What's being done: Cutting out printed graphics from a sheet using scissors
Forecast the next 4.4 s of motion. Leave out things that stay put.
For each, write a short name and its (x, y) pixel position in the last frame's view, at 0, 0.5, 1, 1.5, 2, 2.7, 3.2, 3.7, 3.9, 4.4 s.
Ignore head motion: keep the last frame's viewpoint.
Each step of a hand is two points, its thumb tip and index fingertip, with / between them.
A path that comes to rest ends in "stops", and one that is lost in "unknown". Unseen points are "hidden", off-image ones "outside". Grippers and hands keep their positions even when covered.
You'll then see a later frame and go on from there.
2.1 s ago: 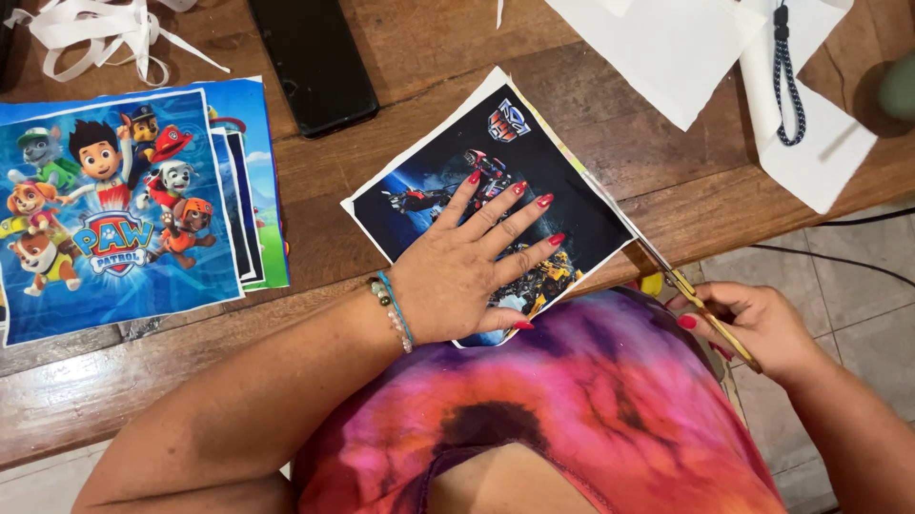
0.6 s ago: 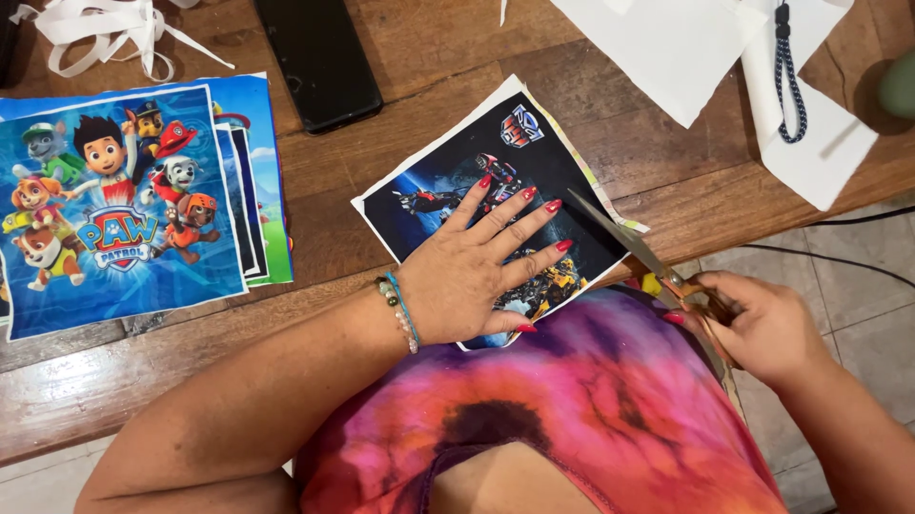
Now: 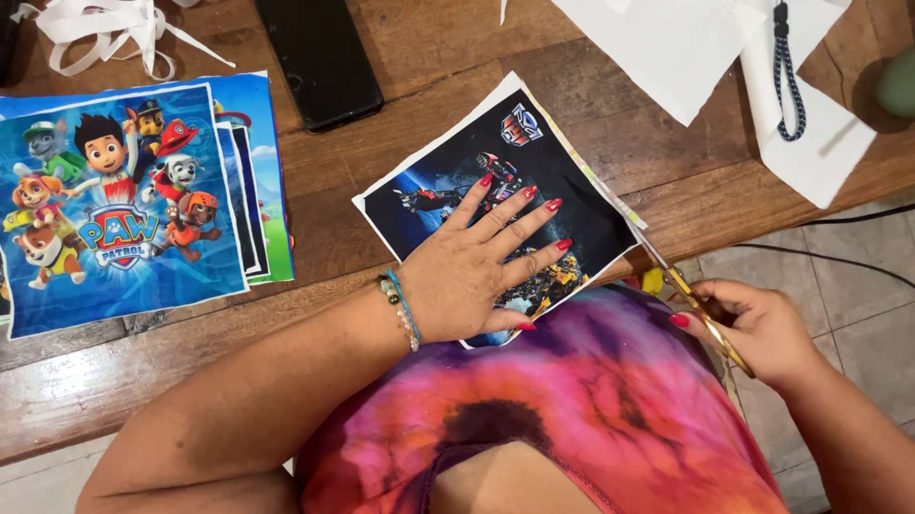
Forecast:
gold-handled scissors: (675, 278) (677, 280) (673, 278) (680, 280) (676, 277) (675, 283) (670, 283) (672, 283) (669, 281) (652, 233)
black Transformers fabric print: (496, 210) (496, 210) (496, 211) (496, 211) (499, 213) (503, 216) (508, 221) (509, 223) (511, 232) (481, 213)
left hand: (532, 328)/(564, 251) (534, 328)/(564, 251) (534, 329)/(564, 250) (532, 328)/(565, 251) (532, 329)/(566, 254) (537, 333)/(570, 260) (537, 342)/(569, 268) (544, 343)/(573, 268) (530, 202)/(507, 140) (468, 93)/(473, 106)
right hand: (682, 325)/(681, 299) (683, 330)/(677, 309) (689, 318)/(696, 298) (688, 328)/(682, 317) (682, 324)/(677, 311) (677, 332)/(673, 320) (669, 327)/(670, 318) (669, 330)/(668, 320) (668, 326)/(669, 317) (669, 278)/(657, 262)

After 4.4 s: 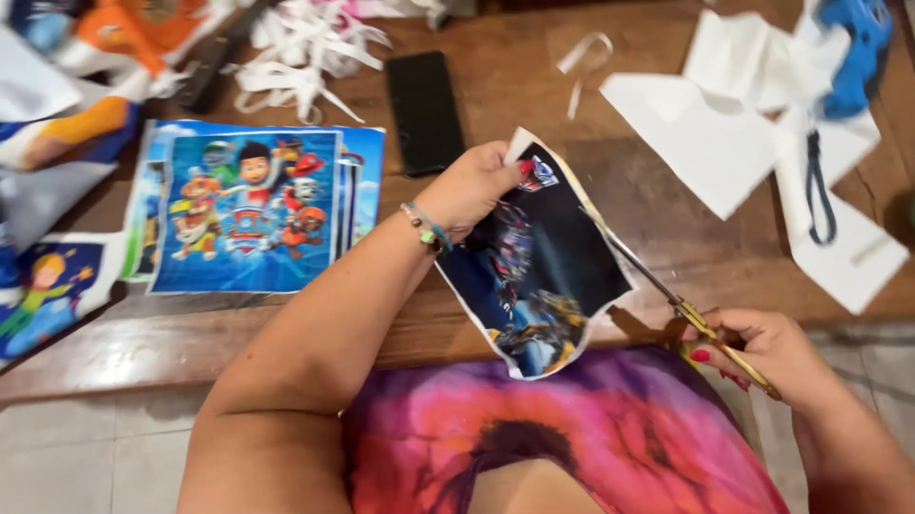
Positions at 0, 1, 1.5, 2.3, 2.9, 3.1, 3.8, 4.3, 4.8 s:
gold-handled scissors: (683, 308) (578, 187) (568, 185) (574, 180) (554, 180) (554, 181) (554, 178) (548, 175) (545, 177)
black Transformers fabric print: (532, 260) (429, 218) (426, 221) (423, 212) (422, 215) (418, 216) (420, 222) (422, 228) (424, 228)
left hand: (536, 165)/(538, 175) (453, 156)/(464, 147) (454, 154)/(463, 152) (434, 130)/(441, 126) (437, 132)/(445, 127) (436, 130)/(445, 124) (445, 135)/(451, 132) (453, 141)/(461, 136) (453, 142)/(465, 135)
right hand: (697, 352)/(686, 336) (595, 224)/(577, 198) (587, 226)/(572, 208) (592, 223)/(581, 206) (570, 226)/(558, 197) (567, 225)/(558, 201) (567, 226)/(558, 201) (565, 226)/(566, 188) (558, 225)/(566, 190)

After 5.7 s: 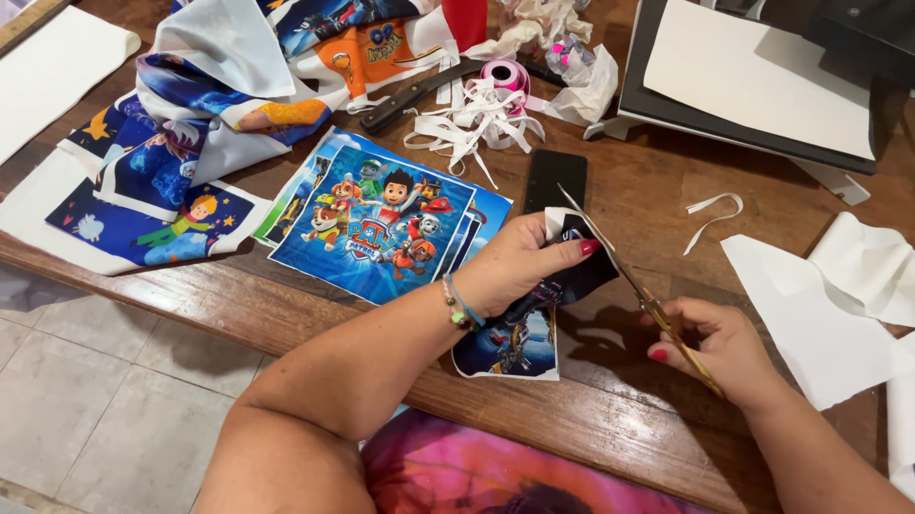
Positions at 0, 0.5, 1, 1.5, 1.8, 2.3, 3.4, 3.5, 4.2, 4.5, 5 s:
gold-handled scissors: (648, 301) (654, 308) (655, 308) (656, 309) (647, 309) (646, 308) (657, 291) (690, 269) (707, 258) (734, 253) (783, 233)
black Transformers fabric print: (529, 303) (524, 295) (523, 296) (523, 297) (528, 308) (530, 309) (529, 322) (528, 340) (528, 371) (528, 371) (540, 383)
thin white and yellow fabric offcut: hidden hidden hidden hidden hidden hidden (625, 320) (625, 320) (585, 312) (587, 321) (688, 203)
left hand: (592, 247)/(596, 245) (570, 221)/(564, 244) (568, 221)/(560, 245) (571, 225)/(559, 252) (585, 245)/(580, 270) (585, 246)/(580, 273) (596, 265)/(596, 295) (602, 308)/(596, 335) (578, 305)/(577, 306) (600, 330)/(594, 318) (632, 366)/(618, 327)
right hand: (646, 351)/(648, 326) (655, 358)/(650, 337) (656, 358)/(651, 337) (657, 362)/(649, 334) (646, 360)/(644, 330) (645, 358)/(645, 335) (652, 340)/(655, 315) (672, 320)/(673, 301) (693, 300)/(708, 279) (719, 291)/(738, 274) (755, 264)/(774, 255)

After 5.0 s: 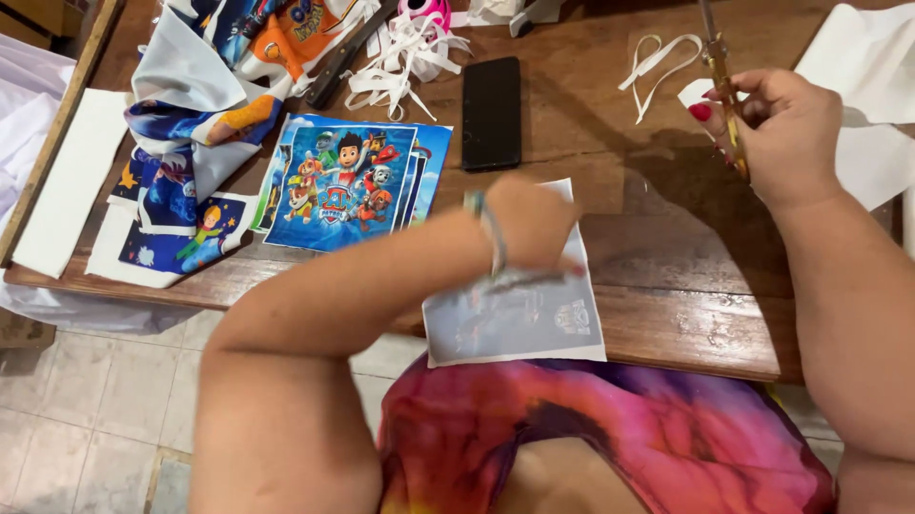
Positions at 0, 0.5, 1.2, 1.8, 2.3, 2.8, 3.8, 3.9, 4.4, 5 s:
gold-handled scissors: (716, 60) (689, 67) (691, 73) (692, 74) (668, 135) (642, 182) (657, 150) (649, 154) (628, 175) (621, 179)
black Transformers fabric print: (518, 290) (535, 281) (566, 230) (578, 236) (592, 231) (596, 253) (581, 261) (582, 264) (489, 176) (482, 185)
left hand: (578, 249)/(561, 216) (561, 237)/(561, 231) (530, 266)/(527, 259) (591, 244)/(626, 146) (603, 175)/(625, 158) (614, 246)/(613, 235) (639, 222)/(639, 207) (648, 236)/(645, 219) (514, 141)/(518, 133) (511, 136)/(515, 131)
right hand: (693, 107)/(715, 90) (677, 122)/(700, 98) (677, 120)/(699, 101) (680, 124)/(702, 105) (649, 202)/(639, 143) (622, 207)/(631, 180) (613, 193)/(633, 155) (613, 201)/(634, 156) (629, 219)/(618, 191) (626, 225)/(619, 202)

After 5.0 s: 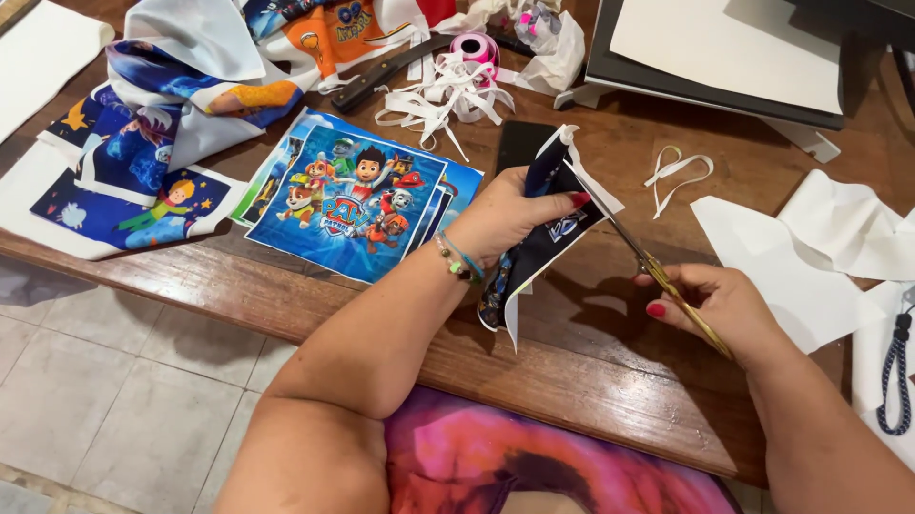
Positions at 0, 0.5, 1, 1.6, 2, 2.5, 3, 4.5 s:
black Transformers fabric print: (540, 240) (539, 234) (543, 235) (556, 247) (553, 223) (552, 222) (557, 230) (561, 248)
left hand: (582, 201)/(582, 197) (581, 195)/(581, 189) (583, 194)/(579, 187) (594, 211)/(590, 206) (573, 179)/(564, 182) (559, 170)/(553, 154) (574, 184)/(569, 171) (584, 191)/(576, 191)

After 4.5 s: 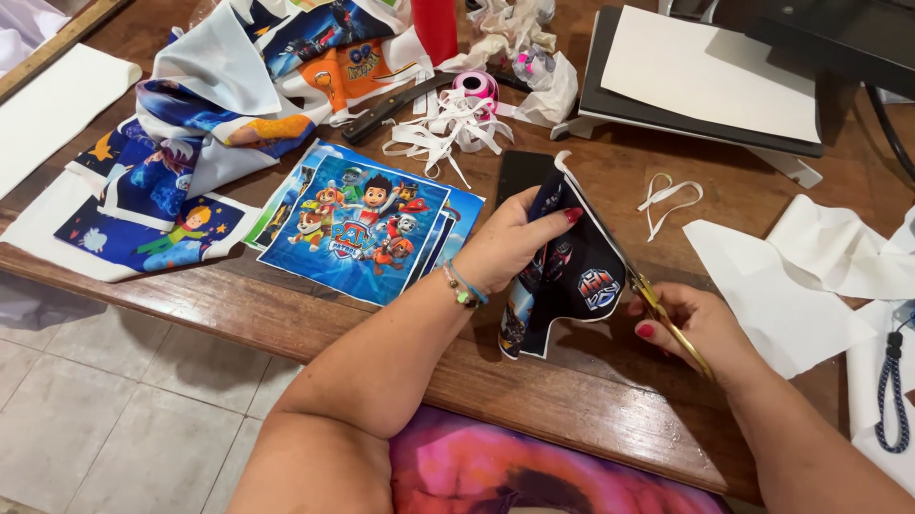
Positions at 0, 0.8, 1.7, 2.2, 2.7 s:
left hand: (577, 215)/(570, 214) (571, 209)/(570, 202) (589, 230)/(588, 228) (555, 190)/(561, 199) (566, 201)/(575, 209)

